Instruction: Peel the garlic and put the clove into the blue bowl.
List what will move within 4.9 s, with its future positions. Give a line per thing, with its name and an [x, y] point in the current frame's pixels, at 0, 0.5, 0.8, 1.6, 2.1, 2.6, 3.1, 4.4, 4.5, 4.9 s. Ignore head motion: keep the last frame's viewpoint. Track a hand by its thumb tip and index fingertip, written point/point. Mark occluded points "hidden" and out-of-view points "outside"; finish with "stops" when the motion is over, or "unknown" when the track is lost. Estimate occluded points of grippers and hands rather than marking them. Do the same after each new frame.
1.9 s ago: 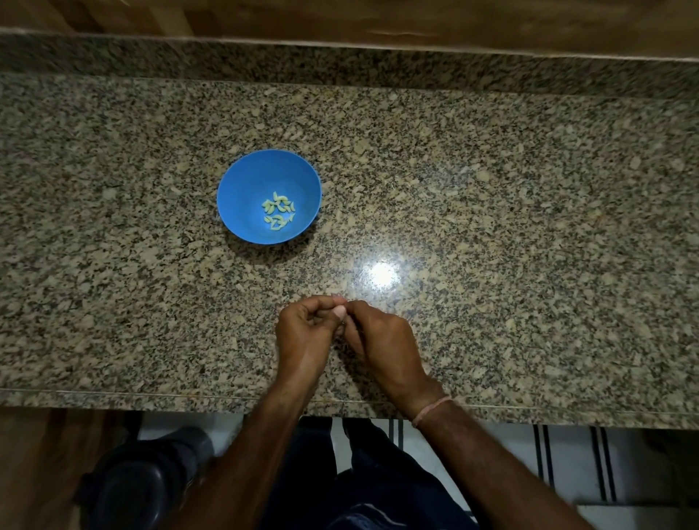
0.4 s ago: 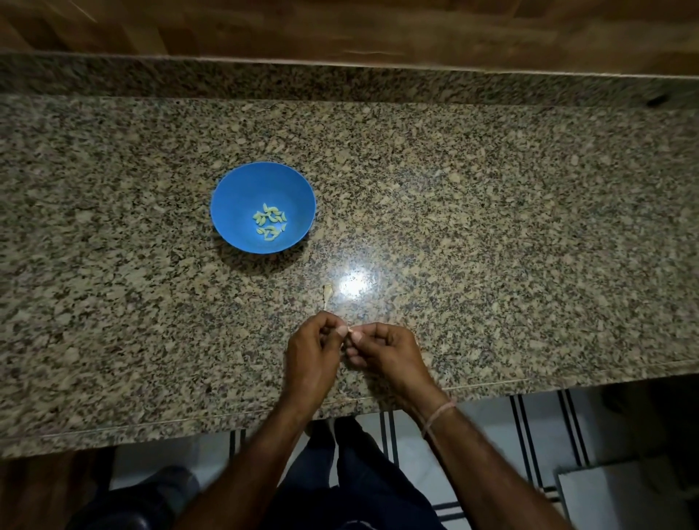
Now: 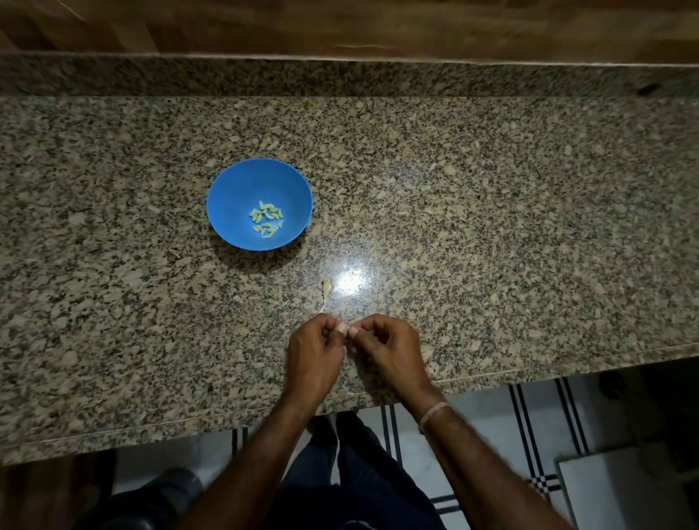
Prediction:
small garlic clove: [347, 331] [347, 332] [348, 331] [347, 322] [350, 316] [347, 315] [346, 317] [340, 319] [341, 317] [343, 312]
left hand: [341, 320]/[343, 334] [334, 325]/[338, 331] [342, 328]/[341, 344] [343, 316]/[344, 335] [341, 310]/[342, 330] [338, 310]/[341, 334] [335, 309]/[337, 327] [329, 310]/[331, 330] [330, 311]/[332, 328] [335, 304]/[345, 322]
right hand: [353, 328]/[353, 333] [350, 331]/[348, 342] [354, 328]/[360, 341] [353, 312]/[360, 333] [358, 309]/[363, 329] [356, 306]/[362, 329] [351, 308]/[346, 332] [348, 316]/[344, 311] [347, 315]/[344, 315] [353, 307]/[348, 309]

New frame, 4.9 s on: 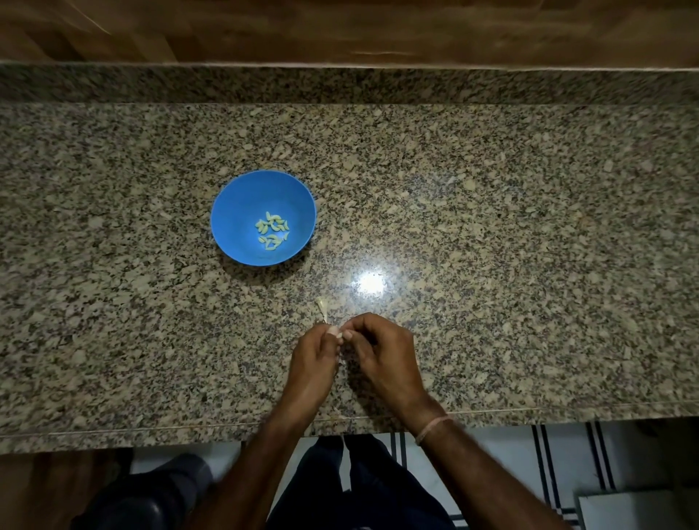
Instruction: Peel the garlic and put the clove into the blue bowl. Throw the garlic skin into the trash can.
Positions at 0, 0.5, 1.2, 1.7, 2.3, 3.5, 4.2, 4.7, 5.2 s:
small garlic clove: [340, 333] [345, 332] [347, 340] [352, 336] [356, 338] hidden hidden hidden hidden
garlic skin scraps: hidden hidden hidden hidden hidden hidden [315, 373] [291, 389] outside
left hand: [332, 324]/[342, 343] [339, 329]/[345, 337] [342, 341]/[344, 342] [345, 336]/[351, 337] [348, 339]/[349, 330] [335, 361]/[337, 364] [314, 368]/[315, 376] [291, 384]/[289, 393] outside
right hand: [349, 329]/[343, 331] [354, 328]/[351, 327] [353, 332]/[351, 337] [355, 328]/[355, 347] [361, 327]/[358, 346] [370, 365]/[375, 328] [338, 353]/[329, 347] [321, 369]/[325, 387] outside

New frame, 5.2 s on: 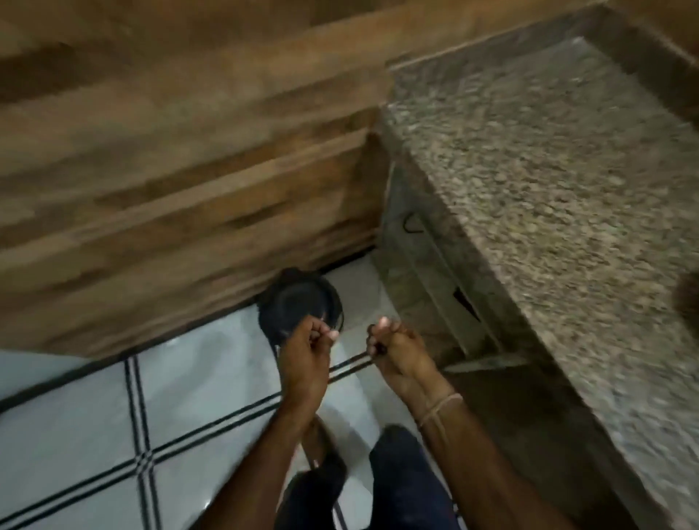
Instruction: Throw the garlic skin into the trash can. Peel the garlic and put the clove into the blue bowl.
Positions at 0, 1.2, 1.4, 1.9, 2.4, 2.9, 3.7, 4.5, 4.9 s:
left hand: [331, 332]/[329, 339] [295, 308]/[300, 311] [302, 302]/[304, 304] [457, 294]/[451, 270] [660, 375]/[672, 354] outside outside outside outside
right hand: [375, 329]/[376, 332] [296, 304]/[292, 305] [303, 288]/[292, 294] [485, 305]/[478, 296] outside outside outside outside outside

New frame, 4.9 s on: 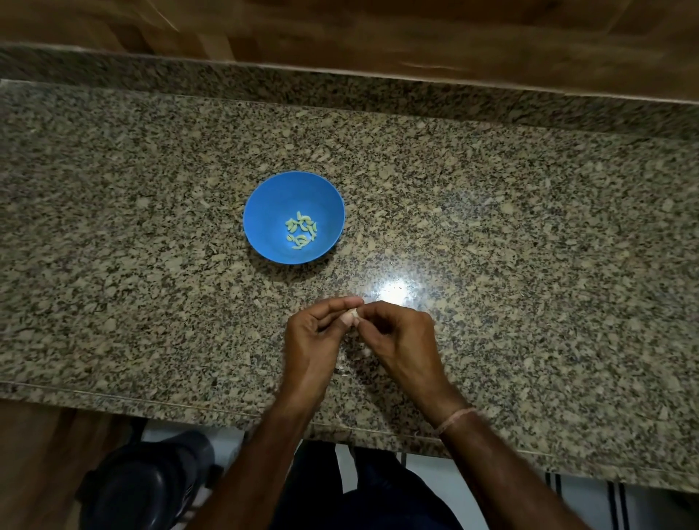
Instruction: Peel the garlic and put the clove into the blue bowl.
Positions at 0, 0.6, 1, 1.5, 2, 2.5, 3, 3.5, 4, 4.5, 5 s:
garlic clove with long stem: [354, 315] [355, 323] [356, 323] [357, 331] [357, 333] [356, 328] [366, 354] [359, 358] [351, 363] [343, 368] [344, 358]
left hand: [350, 318]/[356, 300] [346, 319]/[352, 307] [350, 321]/[352, 314] [352, 328]/[353, 324] [351, 328]/[352, 327] [349, 325]/[352, 325] [336, 308]/[320, 285] [332, 356]/[331, 351] [336, 359]/[336, 354] [340, 359]/[342, 369] [334, 349]/[337, 362]
right hand: [356, 318]/[354, 314] [360, 322]/[355, 321] [356, 324]/[353, 320] [352, 327]/[351, 333] [351, 327]/[350, 332] [351, 322]/[352, 335] [371, 352]/[372, 364] [370, 367]/[368, 377] [358, 360]/[358, 363] [341, 370]/[341, 370] [342, 360]/[344, 362]

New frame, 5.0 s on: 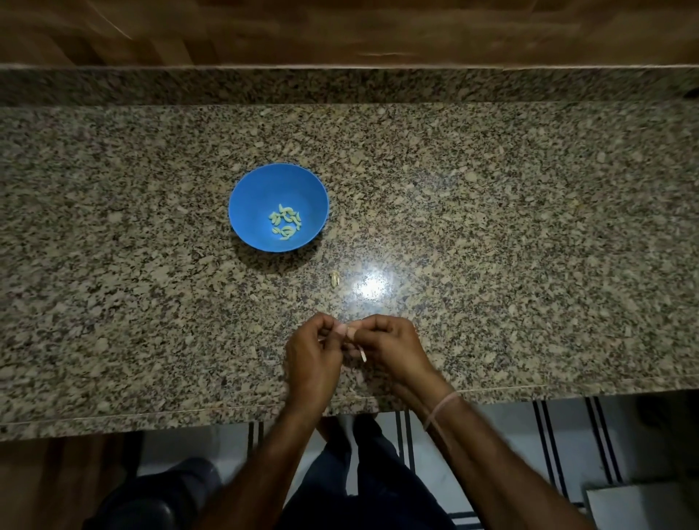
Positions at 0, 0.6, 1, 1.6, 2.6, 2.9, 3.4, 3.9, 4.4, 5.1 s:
garlic clove with long stem: [349, 332] [351, 318] [361, 308] [359, 327] [363, 318] [360, 319] [365, 318] [363, 316] [362, 316] [345, 318]
left hand: [339, 324]/[344, 335] [344, 312]/[346, 320] [356, 315]/[358, 306] [349, 321]/[352, 331] [352, 311]/[359, 327] [350, 311]/[351, 326] [350, 314]/[361, 322] [353, 310]/[362, 325] [354, 314]/[358, 317] [338, 308]/[339, 335]
right hand: [349, 333]/[350, 335] [353, 316]/[353, 316] [363, 308]/[364, 306] [365, 324]/[363, 327] [366, 308]/[367, 317] [362, 308]/[364, 317] [369, 308]/[371, 316] [368, 307]/[369, 313] [362, 307]/[368, 316] [367, 316]/[363, 316]

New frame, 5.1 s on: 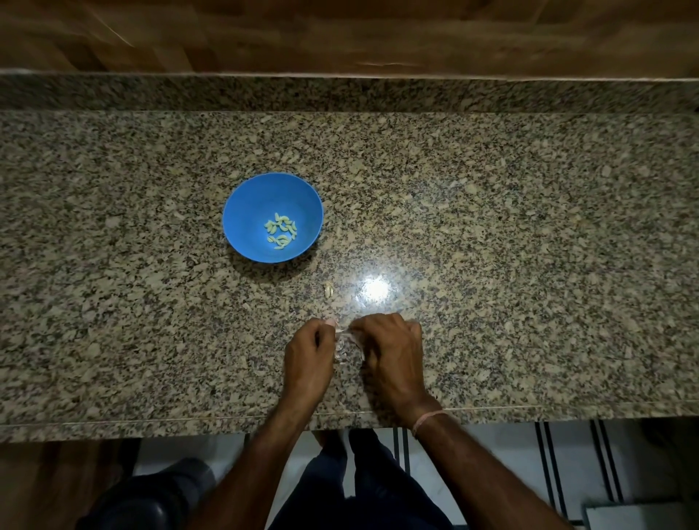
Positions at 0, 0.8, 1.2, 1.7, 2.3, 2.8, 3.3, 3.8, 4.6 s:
garlic clove with long stem: [336, 331] [349, 330] [352, 334] [351, 329] [342, 330] [351, 326] [354, 327] [349, 330] [338, 329]
left hand: [329, 321]/[329, 348] [343, 321]/[340, 341] [348, 328]/[352, 339] [347, 329]/[350, 342] [334, 320]/[339, 342] [345, 324]/[351, 331] [348, 326]/[355, 330] [341, 328]/[346, 325] [336, 327]/[338, 342]
right hand: [359, 330]/[354, 330] [351, 323]/[358, 344] [358, 322]/[364, 349] [356, 318]/[355, 346] [351, 330]/[347, 335] [352, 323]/[356, 330] [356, 324]/[361, 331] stops

